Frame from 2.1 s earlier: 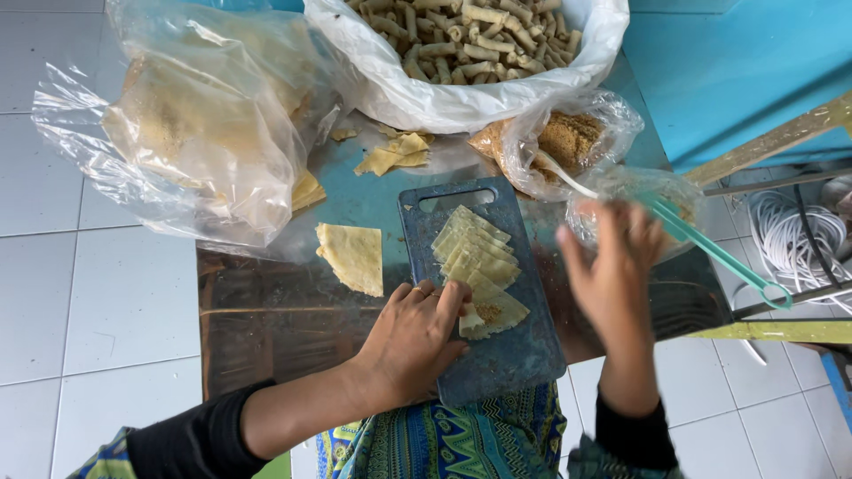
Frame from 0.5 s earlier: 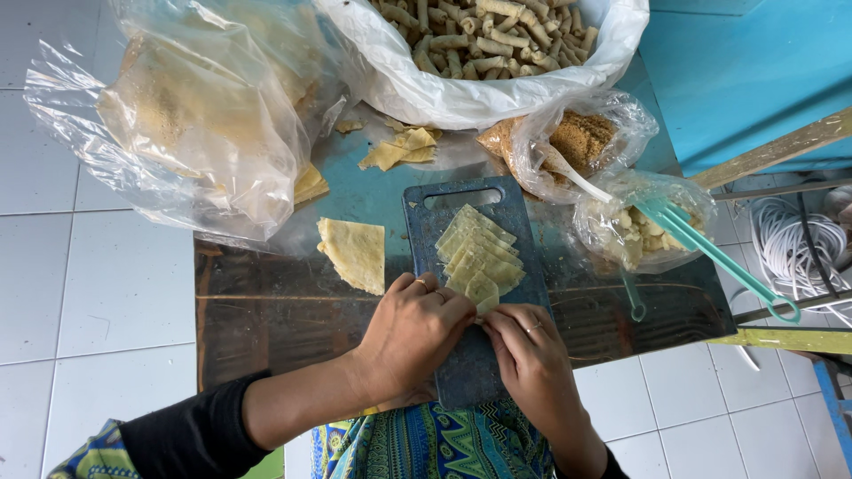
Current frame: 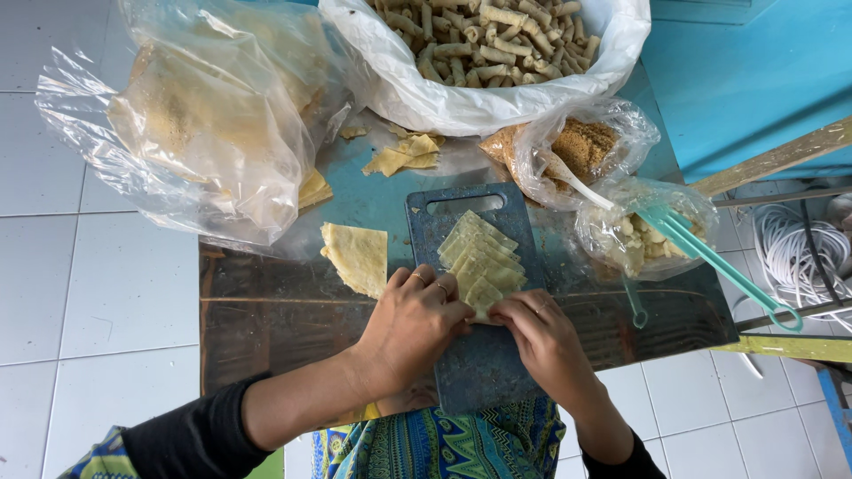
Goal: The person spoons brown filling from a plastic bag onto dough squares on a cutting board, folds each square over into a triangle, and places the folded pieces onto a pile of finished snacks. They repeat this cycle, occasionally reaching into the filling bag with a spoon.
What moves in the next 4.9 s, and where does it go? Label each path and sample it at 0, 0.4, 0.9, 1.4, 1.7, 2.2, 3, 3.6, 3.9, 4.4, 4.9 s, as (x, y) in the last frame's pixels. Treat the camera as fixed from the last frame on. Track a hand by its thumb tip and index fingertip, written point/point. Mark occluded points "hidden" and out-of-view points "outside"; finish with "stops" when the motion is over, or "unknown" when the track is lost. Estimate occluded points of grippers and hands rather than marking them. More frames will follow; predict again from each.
thin dough wrapper: (483, 302) (486, 323) (485, 325) (485, 329) (485, 331) (485, 330) (586, 56) hidden hidden hidden hidden
thin dough wrapper: hidden hidden hidden hidden hidden hidden (491, 282) (486, 268) (504, 248) (490, 320) (505, 320)
left hand: (463, 329)/(462, 319) (471, 338)/(459, 332) (472, 340)/(463, 330) (460, 354)/(466, 333) (468, 347)/(465, 334) (477, 327)/(473, 302) (450, 322)/(463, 301) (442, 280)/(454, 255) (438, 288)/(456, 254) (456, 306)/(459, 283) (475, 333)/(465, 318)
right hand: (500, 321)/(495, 307) (493, 340)/(501, 331) (492, 343)/(495, 328) (499, 344)/(499, 331) (496, 344)/(499, 332) (511, 361)/(496, 330) (616, 75)/(622, 59) (481, 311)/(478, 292) (525, 252)/(524, 243) (511, 336)/(508, 319) (573, 192)/(582, 175)

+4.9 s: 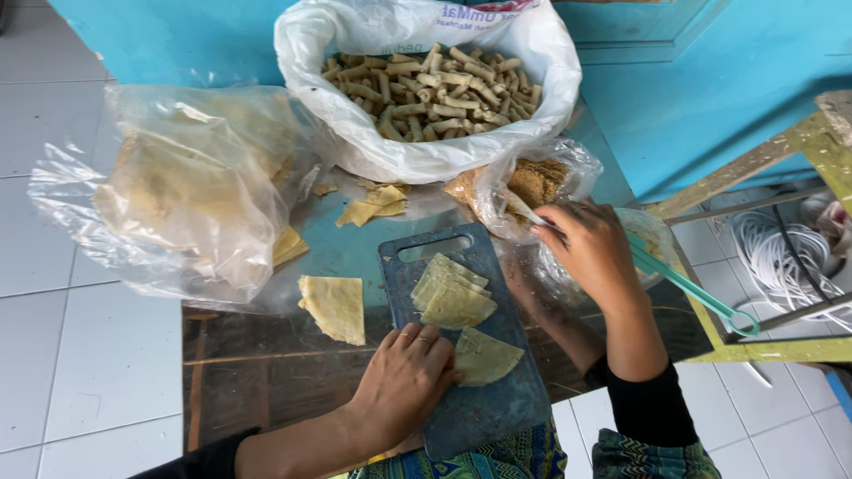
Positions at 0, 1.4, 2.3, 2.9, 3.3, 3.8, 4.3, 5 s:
white plastic spoon: (530, 216) (497, 357) (561, 193) (539, 204) stops
thin dough wrapper: (485, 358) (473, 365) (471, 367) (467, 361) (462, 357) (461, 348) (461, 347) (464, 355)
left hand: (457, 374)/(446, 360) (465, 393)/(453, 337) (450, 388)/(453, 339) (440, 385)/(441, 376) (440, 384)/(447, 375) (452, 373)/(445, 359) stops
right hand: (534, 229)/(540, 213) (530, 372)/(527, 357) (586, 217)/(594, 200) (491, 376)/(505, 371) (475, 382)/(474, 365) (471, 376)/(465, 357) (473, 376)/(472, 357) (472, 383)/(476, 360)

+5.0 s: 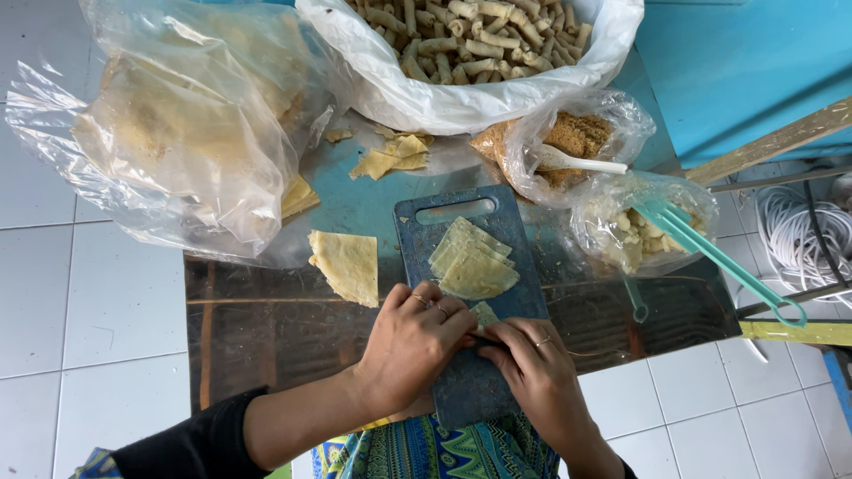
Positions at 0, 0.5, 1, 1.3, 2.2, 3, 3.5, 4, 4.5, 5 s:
white plastic spoon: (578, 162) (578, 162) (578, 162) (578, 162) (578, 162) (578, 162) (578, 162) (559, 153) (578, 154) (557, 160)
thin dough wrapper: (482, 322) (480, 322) (481, 335) (481, 329) outside stops
thin dough wrapper: hidden hidden hidden (473, 288) (473, 288) (548, 239) (496, 312) stops
left hand: (465, 335)/(464, 325) (469, 324)/(466, 315) (472, 341)/(463, 334) (470, 330)/(462, 304) (437, 275)/(440, 251) (431, 275)/(440, 264) (472, 328)/(454, 304) (466, 313)/(461, 294) (463, 315)/(463, 297) (465, 318)/(464, 301)
right hand: (486, 349)/(492, 327) (496, 329)/(500, 318) (499, 347)/(497, 333) (510, 347)/(492, 325) (487, 269)/(489, 260) (567, 247)/(569, 236) (590, 195)/(594, 178) (574, 165)/(573, 152) (602, 155)/(596, 147) (575, 160)/(571, 155)

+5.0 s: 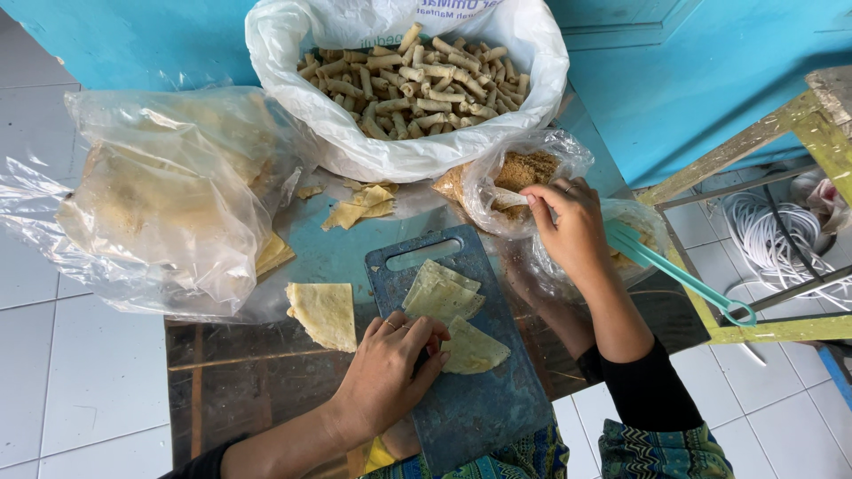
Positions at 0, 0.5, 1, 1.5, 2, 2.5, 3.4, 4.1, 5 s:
white plastic spoon: (514, 198) (528, 194) (546, 223) (495, 342) (496, 355) (555, 202) (530, 212) stops
left hand: (442, 357)/(440, 340) (443, 353)/(442, 338) (437, 356)/(440, 333) (448, 375)/(443, 332) (451, 374)/(442, 332) (442, 376)/(444, 334) (433, 376)/(447, 364) (432, 377)/(447, 366) (452, 362)/(444, 352)
right hand: (530, 197)/(526, 193) (545, 191)/(542, 187) (576, 226)/(571, 217) (522, 350)/(519, 340) (527, 372)/(525, 364) (580, 211)/(582, 203) (489, 367)/(504, 356) (475, 383)/(480, 361) (475, 351)/(481, 345)

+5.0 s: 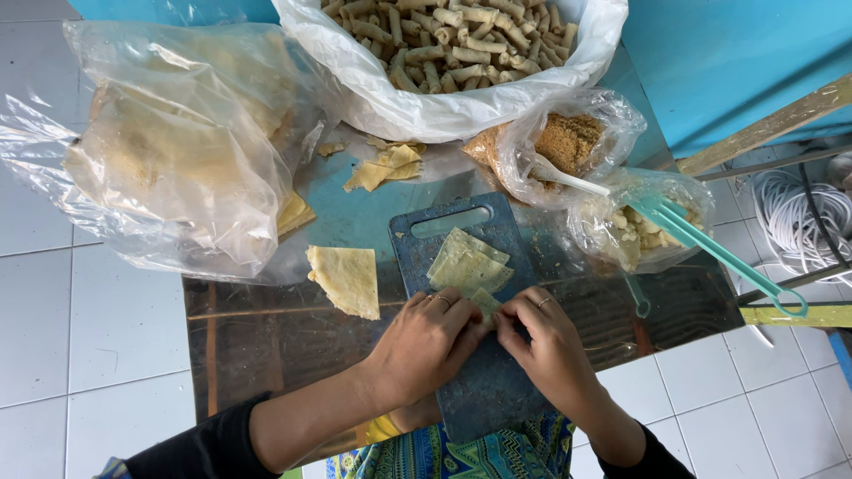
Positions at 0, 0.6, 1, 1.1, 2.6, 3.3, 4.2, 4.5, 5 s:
thin dough wrapper: (485, 310) (483, 310) (487, 319) (488, 318) (482, 310) (529, 112) hidden hidden hidden
thin dough wrapper: hidden hidden hidden hidden (472, 289) (472, 289) (455, 272) (502, 246) (476, 332)
left hand: (478, 332)/(469, 322) (476, 338)/(467, 324) (480, 330)/(463, 324) (479, 326)/(465, 317) (476, 304)/(465, 281) (431, 282)/(437, 261) (434, 273)/(439, 253) (433, 278)/(437, 260) (430, 277)/(440, 266)
right hand: (499, 322)/(506, 316) (497, 337)/(495, 314) (498, 332)/(512, 322) (498, 330)/(507, 319) (502, 330)/(495, 309) (553, 132)/(541, 111) (470, 302)/(472, 288) (513, 232)/(508, 229) (508, 338)/(500, 317)

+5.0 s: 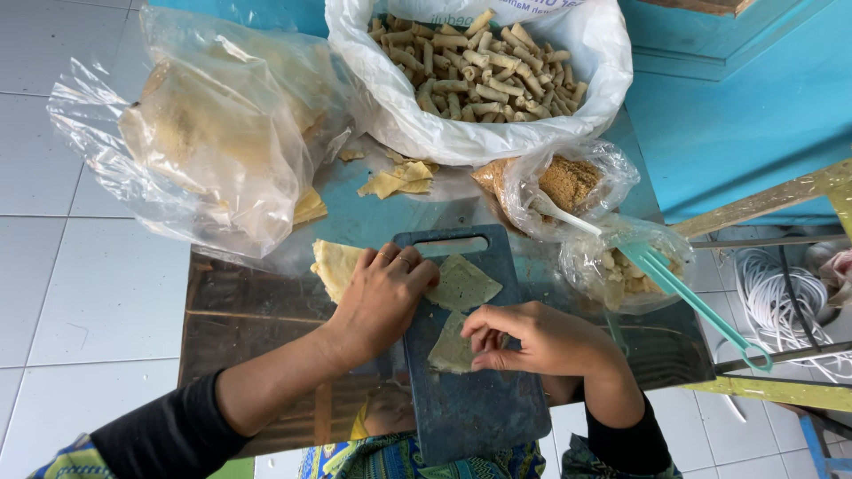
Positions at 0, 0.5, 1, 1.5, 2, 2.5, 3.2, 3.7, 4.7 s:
white plastic spoon: (566, 217) (566, 217) (547, 207) (555, 208) (570, 204) (559, 208) (544, 307) (473, 346) (562, 200)
left hand: (418, 286)/(429, 277) (445, 360)/(428, 337) (442, 337)/(425, 324) (440, 338)/(437, 318) (438, 345)/(441, 318) (437, 348)/(442, 320) (437, 368)/(439, 324) (440, 369)/(437, 324) (404, 388)/(424, 356)
right hand: (484, 355)/(478, 334) (568, 224)/(581, 205) (564, 217)/(562, 206) (578, 212)/(574, 202) (600, 208)/(595, 199) (587, 211)/(580, 200) (589, 326)/(583, 313) (518, 372)/(518, 359) (480, 359)/(499, 345)

